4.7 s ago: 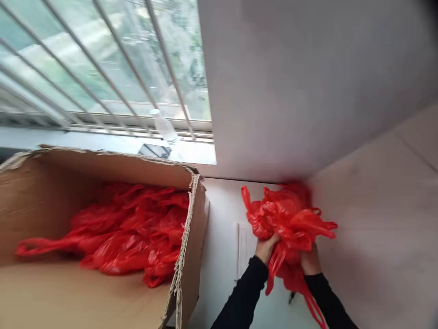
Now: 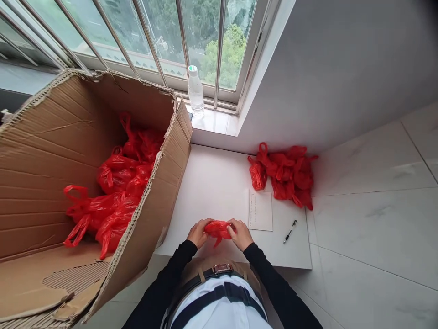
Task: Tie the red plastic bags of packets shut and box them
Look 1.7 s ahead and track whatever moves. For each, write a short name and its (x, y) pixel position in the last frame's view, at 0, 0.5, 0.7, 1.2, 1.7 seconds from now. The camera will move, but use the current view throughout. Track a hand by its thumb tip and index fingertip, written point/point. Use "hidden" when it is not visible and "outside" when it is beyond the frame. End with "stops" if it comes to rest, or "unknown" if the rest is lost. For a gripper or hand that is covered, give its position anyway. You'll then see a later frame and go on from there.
single red plastic bag: (218, 229) (221, 226) (222, 227) (226, 225) (227, 228)
right hand: (225, 226)/(227, 224) (226, 226)/(228, 222) (237, 224)/(239, 221) (239, 221)/(240, 219) (244, 225)/(244, 226)

